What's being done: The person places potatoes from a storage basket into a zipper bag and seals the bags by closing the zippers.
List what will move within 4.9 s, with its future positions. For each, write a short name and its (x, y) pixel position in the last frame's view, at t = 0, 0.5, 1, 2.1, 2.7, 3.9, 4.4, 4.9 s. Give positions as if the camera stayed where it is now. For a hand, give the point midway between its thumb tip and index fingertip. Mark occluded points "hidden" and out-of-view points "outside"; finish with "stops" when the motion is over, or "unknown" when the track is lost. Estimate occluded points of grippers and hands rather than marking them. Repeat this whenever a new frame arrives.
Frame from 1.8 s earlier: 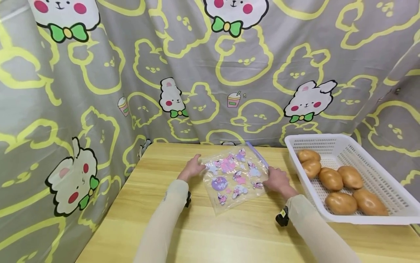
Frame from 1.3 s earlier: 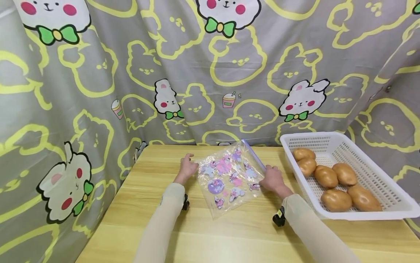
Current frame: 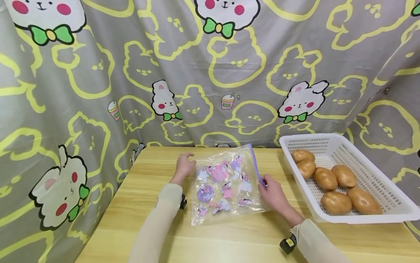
left hand: (195, 159) (234, 174) (247, 172) (244, 175) (246, 176) (231, 177) (231, 175) (215, 172)
right hand: (261, 185) (255, 183) (251, 184) (249, 192) (255, 192) (259, 189) (261, 182) (261, 178)

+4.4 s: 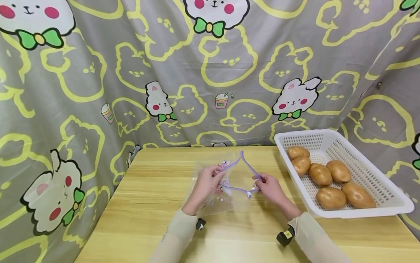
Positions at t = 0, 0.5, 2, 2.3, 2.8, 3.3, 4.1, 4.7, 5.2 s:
clear printed zipper bag: (224, 183) (221, 183) (218, 186) stops
left hand: (226, 174) (209, 172) (217, 166) (218, 166) (218, 167) (220, 167) stops
right hand: (256, 180) (256, 176) (267, 172) (286, 161) (299, 159) (297, 165) (300, 168) (301, 171) (301, 168)

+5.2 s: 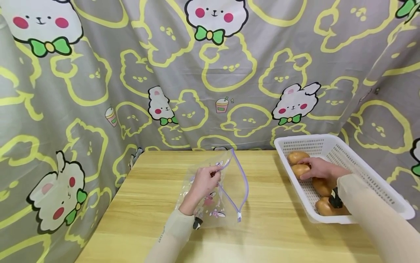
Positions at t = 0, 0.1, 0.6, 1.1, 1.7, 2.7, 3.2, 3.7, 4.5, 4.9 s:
clear printed zipper bag: (215, 190) (215, 190) (216, 188) (217, 188) (217, 188) (220, 189) (221, 187) stops
oval brown potato: (302, 171) (303, 169) (306, 159) (288, 162) (263, 170) (242, 189) (239, 189) (239, 186) (237, 189) (237, 189)
right hand: (300, 172) (301, 170) (306, 161) (287, 163) (263, 170) (240, 190) (238, 190) (239, 185) (264, 166) (290, 156)

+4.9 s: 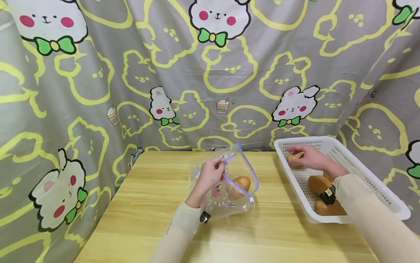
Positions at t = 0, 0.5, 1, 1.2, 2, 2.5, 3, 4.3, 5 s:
oval brown potato: (297, 159) (297, 160) (297, 159) (297, 159) (296, 163) (296, 165) (300, 155) (254, 173) (249, 177)
right hand: (290, 157) (299, 157) (299, 159) (297, 160) (296, 162) (297, 167) (301, 156) (256, 174) (250, 178)

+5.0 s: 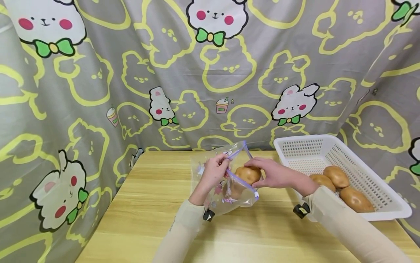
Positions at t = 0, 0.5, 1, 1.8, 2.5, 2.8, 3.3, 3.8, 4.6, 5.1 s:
oval brown potato: (247, 176) (246, 178) (221, 189) hidden hidden hidden hidden hidden hidden hidden
plump brown potato: (329, 206) (329, 206) (329, 206) (329, 206) (329, 205) (327, 205) (327, 205) (326, 204) (326, 199) (328, 186)
right hand: (249, 178) (247, 177) (263, 171) (318, 184) (329, 202) (327, 201) (327, 202) (326, 203) (326, 198) (327, 186)

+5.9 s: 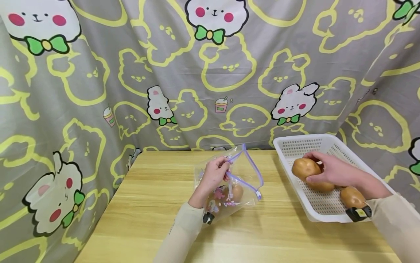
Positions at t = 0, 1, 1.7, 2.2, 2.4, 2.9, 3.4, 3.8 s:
plump brown potato: (306, 169) (273, 167) (260, 172) (255, 179) (254, 179) (251, 182) stops
right hand: (305, 171) (271, 168) (257, 173) (252, 181) (251, 181) (250, 183) (251, 182) (252, 180)

